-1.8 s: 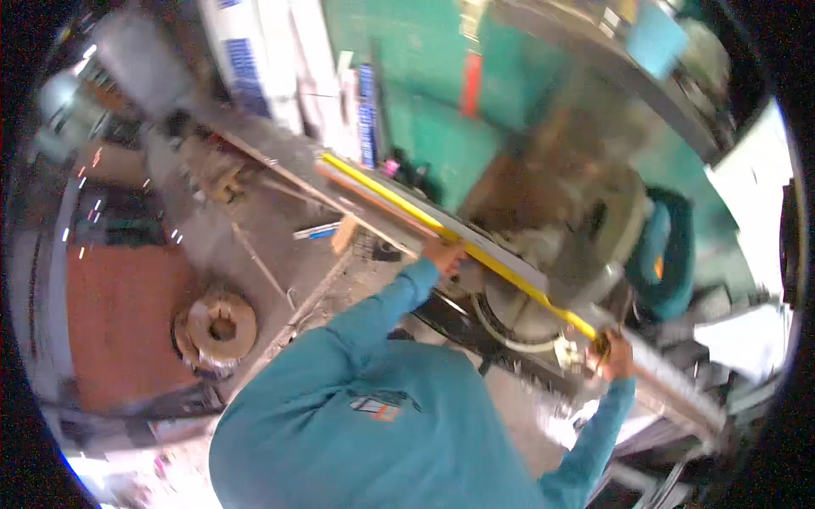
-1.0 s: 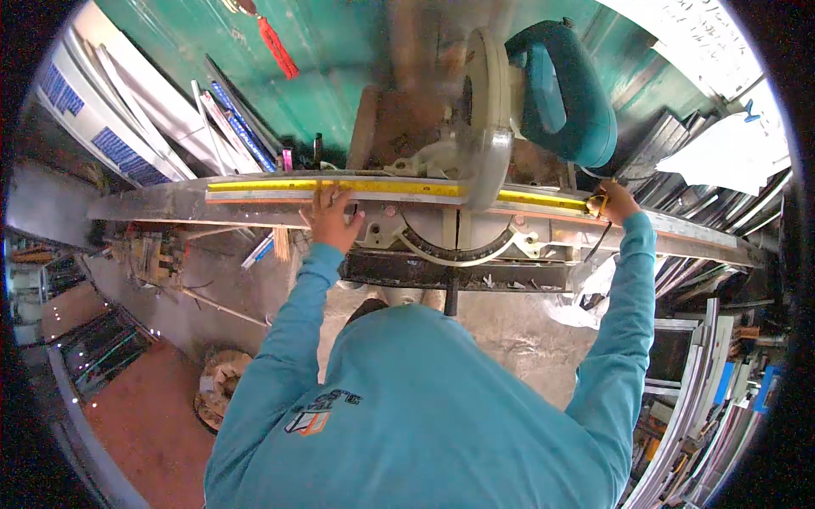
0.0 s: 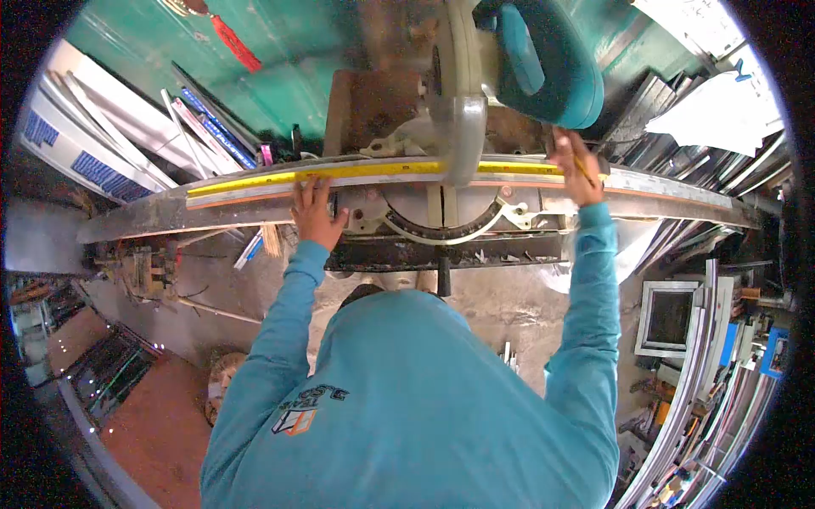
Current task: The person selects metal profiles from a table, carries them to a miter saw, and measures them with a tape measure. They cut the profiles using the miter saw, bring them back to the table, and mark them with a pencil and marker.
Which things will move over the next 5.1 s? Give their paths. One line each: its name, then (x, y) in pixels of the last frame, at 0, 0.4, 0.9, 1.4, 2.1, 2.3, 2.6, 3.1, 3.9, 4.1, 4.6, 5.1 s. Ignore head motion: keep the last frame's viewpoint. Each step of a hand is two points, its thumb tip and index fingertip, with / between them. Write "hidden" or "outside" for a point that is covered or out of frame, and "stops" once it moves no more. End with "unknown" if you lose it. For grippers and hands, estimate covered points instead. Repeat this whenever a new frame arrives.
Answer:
yellow pencil: (583, 171) (501, 187) (499, 182) (498, 177) (505, 172) (503, 171) (500, 174) (498, 177) (494, 176) (494, 175) (529, 177) (561, 180)
left hand: (343, 211)/(330, 178) (342, 211)/(329, 178) (342, 211)/(331, 178) (341, 210)/(329, 177) (347, 214)/(331, 177) (350, 211)/(333, 174) (350, 213)/(334, 173) (350, 211)/(335, 172) (349, 213)/(335, 174) (347, 212)/(335, 173) (356, 204)/(336, 180) (331, 174)/(329, 167)
right hand: (558, 146)/(554, 141) (459, 177)/(456, 164) (453, 174)/(455, 163) (452, 175)/(450, 165) (463, 166)/(463, 160) (460, 165)/(462, 157) (456, 172)/(454, 158) (452, 175)/(452, 164) (450, 172)/(456, 168) (451, 172)/(455, 169) (533, 159)/(533, 149) (588, 158)/(593, 146)

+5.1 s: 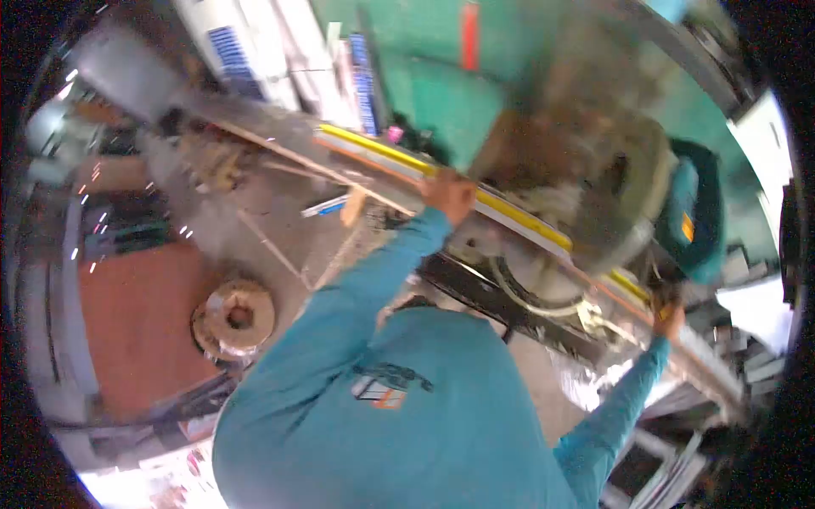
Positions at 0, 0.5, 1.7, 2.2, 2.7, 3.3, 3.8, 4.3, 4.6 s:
yellow tape measure: (665, 303) (674, 309) (607, 360) (569, 343) stops
yellow pencil: (639, 305) (655, 319) (606, 368) (574, 350) (574, 337) (633, 306) (743, 157) (675, 295) (668, 301)
miter saw head with teal handle: (649, 197) (649, 197) (649, 197) (649, 197) (649, 197) (649, 197) (657, 208) (624, 247) (620, 250)
left hand: (470, 194)/(470, 188) (471, 192)/(469, 184) (478, 336)/(484, 330) (476, 219)/(479, 175) (481, 221)/(476, 178) (484, 221)/(480, 183) (485, 225)/(473, 188) stops
right hand: (662, 297)/(670, 288) (657, 297)/(678, 293) (602, 352)/(625, 352) (563, 334)/(588, 332) (570, 327)/(589, 325) (634, 289)/(638, 303) (703, 146)/(700, 163) (661, 246)/(660, 261) (659, 253)/(658, 261)

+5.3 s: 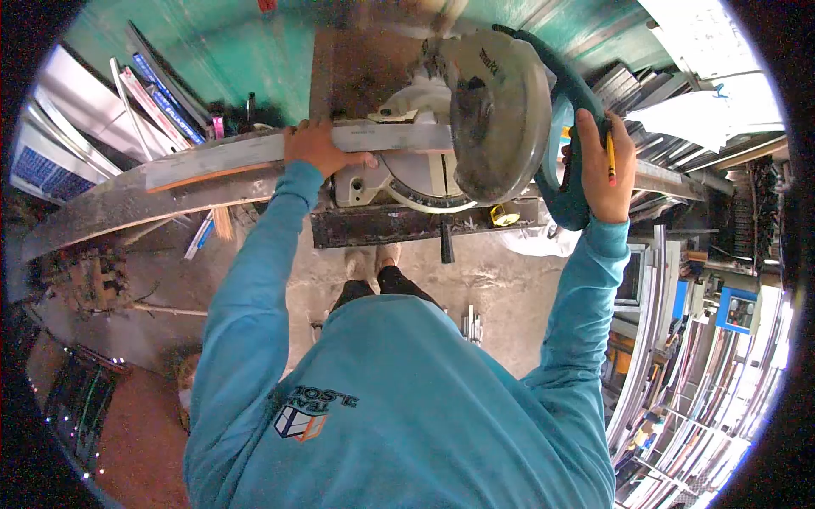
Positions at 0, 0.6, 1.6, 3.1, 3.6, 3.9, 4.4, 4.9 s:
yellow pencil: (610, 155) (642, 151) (633, 167) (582, 229) (566, 241) (544, 250) (645, 101) hidden
brown metal profile with white film: (294, 144) (295, 146) (293, 148) (300, 147) (301, 146) (300, 147) (303, 147) (278, 154)
miter saw head with teal handle: (527, 121) (532, 119) (529, 123) (506, 140) (500, 140) (494, 141) (526, 96) (503, 78)
left hand: (370, 164)/(323, 125) (368, 164)/(327, 127) (368, 162)/(328, 124) (366, 164)/(324, 129) (365, 162)/(324, 123) (366, 162)/(327, 124) (365, 161)/(331, 125) (299, 164)/(287, 134)
right hand: (582, 114)/(584, 124) (619, 107)/(580, 121) (611, 121)/(575, 143) (583, 178)/(552, 180) (569, 192)/(542, 185) (552, 202)/(528, 198) (604, 80)/(588, 88) (573, 248)/(556, 249)

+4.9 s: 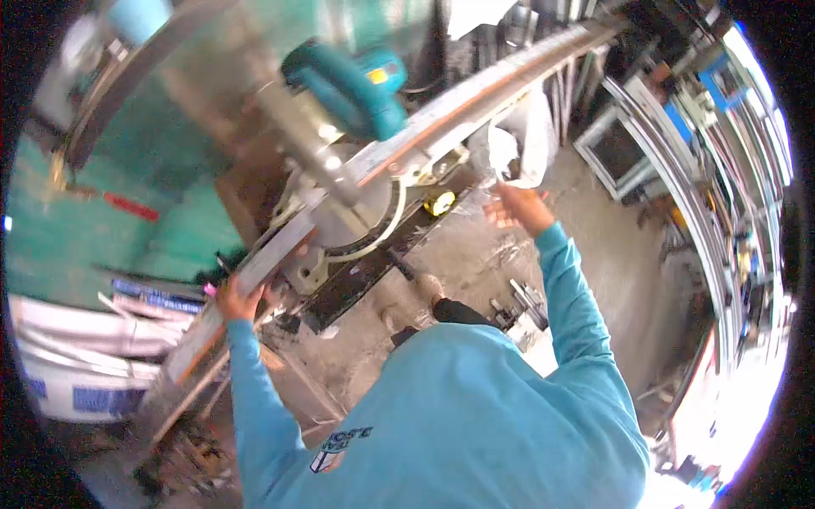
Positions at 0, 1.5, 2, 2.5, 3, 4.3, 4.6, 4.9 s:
yellow pencil: hidden (595, 288) (634, 293) (684, 307) (718, 345) (720, 402) (702, 406) (688, 407)
brown metal profile with white film: (238, 291) (648, 179) (692, 203) (731, 269) (729, 375) (728, 402) (707, 400) (691, 404)
left hand: (260, 286)/(237, 273) (649, 182)/(638, 178) (690, 199)/(689, 200) (729, 270)/(728, 272) (738, 355)/(735, 364) (721, 340)/(722, 338) (715, 341)/(719, 337) (715, 345)/(717, 340)
right hand: (497, 182)/(490, 194) (596, 280)/(592, 287) (639, 289)/(634, 296) (688, 300)/(685, 303) (721, 339)/(721, 344) (724, 393)/(718, 405) (704, 400)/(701, 408) (692, 400)/(686, 408)

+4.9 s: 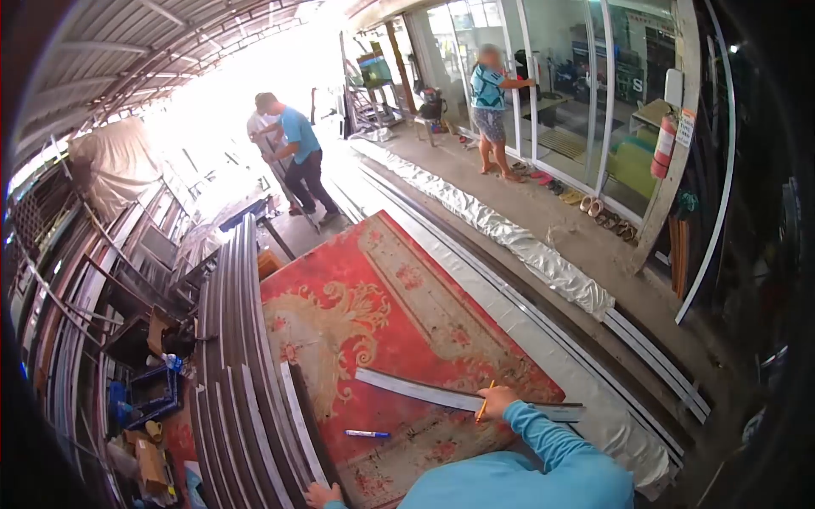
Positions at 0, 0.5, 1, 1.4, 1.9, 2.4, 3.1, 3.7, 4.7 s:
yellow pencil: (485, 401) (483, 402) (482, 403) (482, 403) (482, 402) (482, 402) (483, 402) (486, 401) (416, 437)
brown metal profile with white film: (465, 401) (470, 397) (467, 398) (465, 396) (465, 397) (466, 397) (452, 392) (468, 394) (406, 501)
left hand: (339, 482)/(324, 486) (335, 477)/(324, 481) (333, 476)/(319, 482) (332, 478)/(320, 486) (333, 477)/(319, 484) (332, 476)/(318, 483) (334, 483)/(321, 488) (331, 482)/(315, 483) outside

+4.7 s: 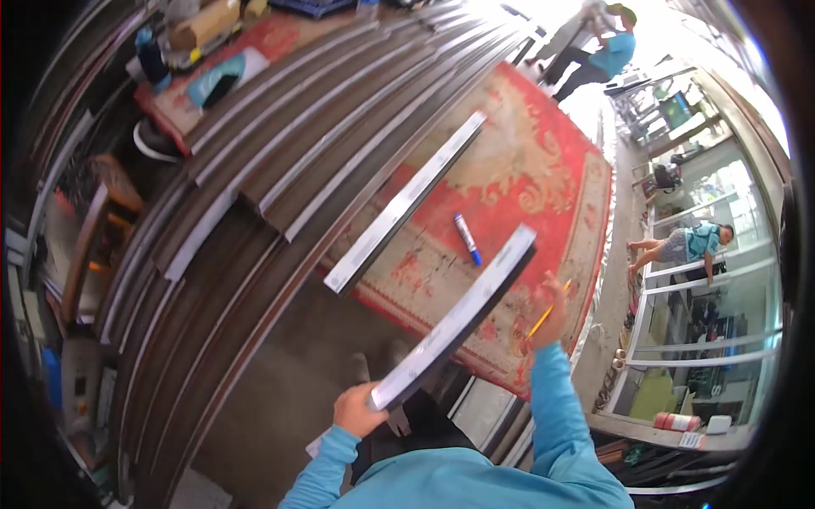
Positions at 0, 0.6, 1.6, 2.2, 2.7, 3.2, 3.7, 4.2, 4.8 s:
yellow pencil: (549, 310) (530, 294) (530, 295) (530, 293) (531, 293) (529, 294) (529, 295) (527, 296) (476, 249)
brown metal profile with white film: (439, 335) (440, 201) (441, 188) (437, 223) (431, 229) (426, 238) stops
brown metal profile with white film: (405, 204) (405, 204) (420, 170) (419, 208) (414, 214) (411, 219) stops
left hand: (388, 407)/(382, 382) (420, 242)/(426, 212) (415, 228)/(410, 178) (408, 266)/(396, 212) (410, 264)/(396, 210) (411, 265)/(393, 213) (412, 263)/(393, 213) (407, 406)/(396, 404) (381, 450)/(386, 445)
right hand: (533, 295)/(543, 282) (527, 285)/(534, 278) (527, 287)/(534, 281) (526, 286)/(533, 279) (526, 285)/(533, 277) (524, 287)/(530, 277) (522, 286)/(528, 277) (524, 285)/(531, 280) (469, 248)/(477, 235)

